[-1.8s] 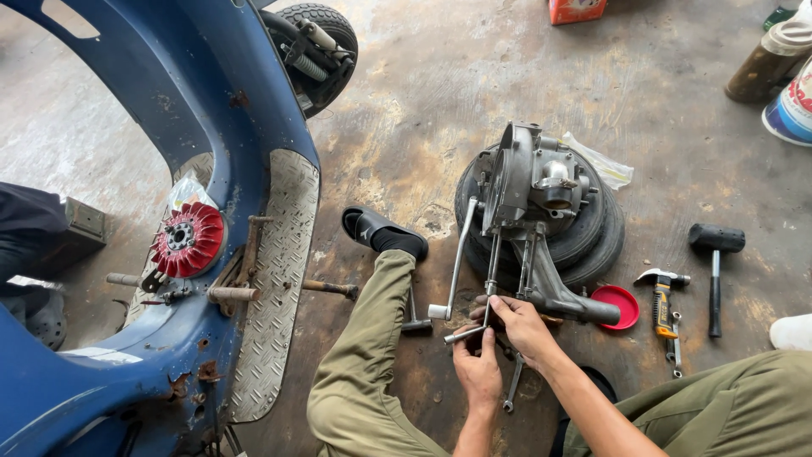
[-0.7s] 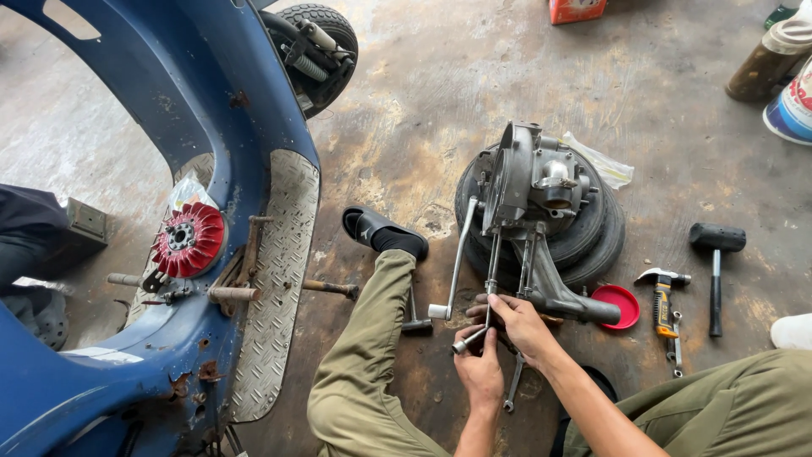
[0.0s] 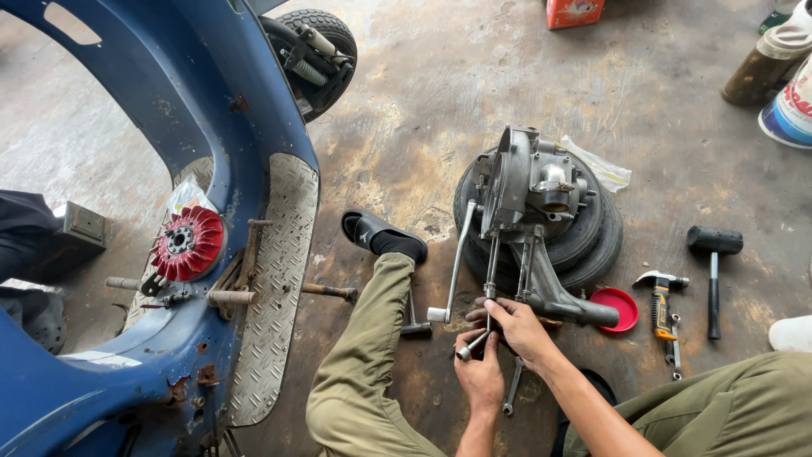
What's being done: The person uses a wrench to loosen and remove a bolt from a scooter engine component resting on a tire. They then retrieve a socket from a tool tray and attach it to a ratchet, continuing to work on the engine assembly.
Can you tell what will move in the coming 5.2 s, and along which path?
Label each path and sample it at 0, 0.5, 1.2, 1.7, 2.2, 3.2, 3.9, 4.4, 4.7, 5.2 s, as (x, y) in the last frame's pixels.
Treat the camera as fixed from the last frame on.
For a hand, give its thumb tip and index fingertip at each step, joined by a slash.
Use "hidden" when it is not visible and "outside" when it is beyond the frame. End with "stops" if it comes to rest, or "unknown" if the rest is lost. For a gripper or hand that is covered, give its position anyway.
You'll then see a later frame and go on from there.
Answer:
left hand: (495, 337)/(488, 333) (490, 347)/(480, 338) (487, 331)/(483, 325) (479, 335)/(475, 333) (481, 333)/(479, 330) (474, 347)/(493, 341) (490, 355)/(485, 344) (478, 340)/(480, 333) stops

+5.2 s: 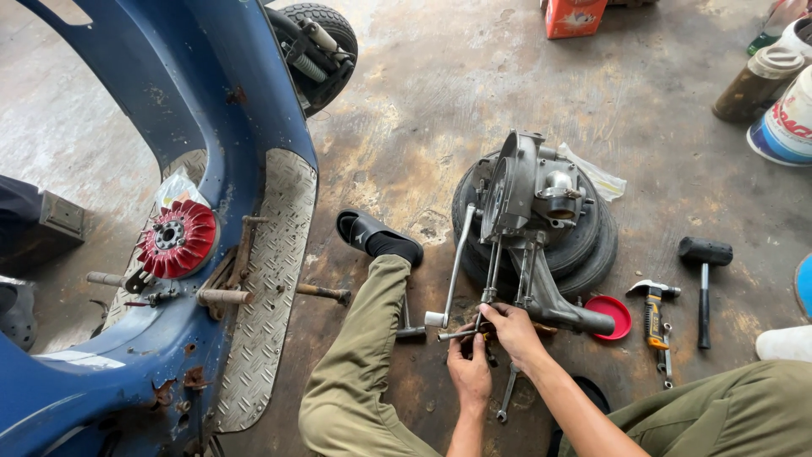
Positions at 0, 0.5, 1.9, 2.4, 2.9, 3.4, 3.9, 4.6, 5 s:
left hand: (479, 339)/(476, 326) (478, 339)/(474, 327) (478, 340)/(474, 328) (479, 341)/(474, 328) (477, 345)/(466, 328) (475, 337)/(472, 331) (473, 348)/(461, 338) (483, 342)/(474, 328) (474, 337)/(480, 341)

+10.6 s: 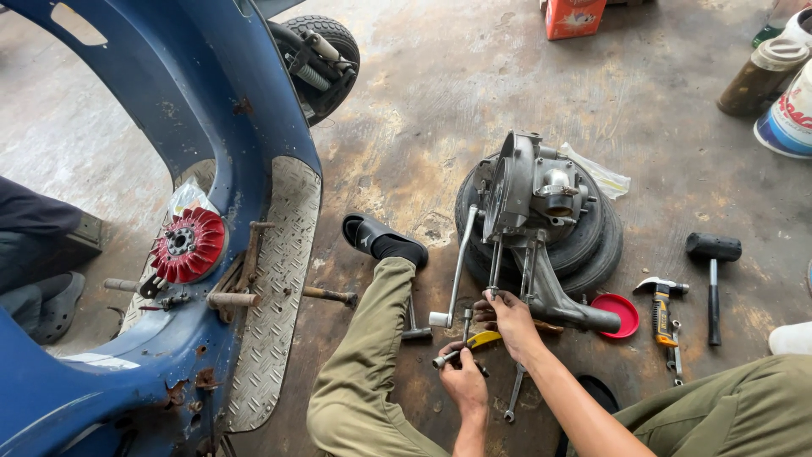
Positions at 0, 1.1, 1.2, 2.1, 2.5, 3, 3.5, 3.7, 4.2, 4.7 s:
Y-shaped metal socket wrench: (463, 349) (466, 348) (466, 348) (477, 344) (485, 340) stops
left hand: (464, 353)/(465, 345) (468, 353)/(468, 345) (467, 353)/(468, 345) (477, 347)/(477, 340) (485, 344)/(486, 336) stops
right hand: (489, 293)/(483, 297) (488, 295)/(484, 298) (486, 297)/(481, 300) (539, 306)/(529, 305) (546, 283)/(526, 293) (537, 283)/(525, 294) (530, 286)/(526, 298) (537, 284)/(523, 295) stops

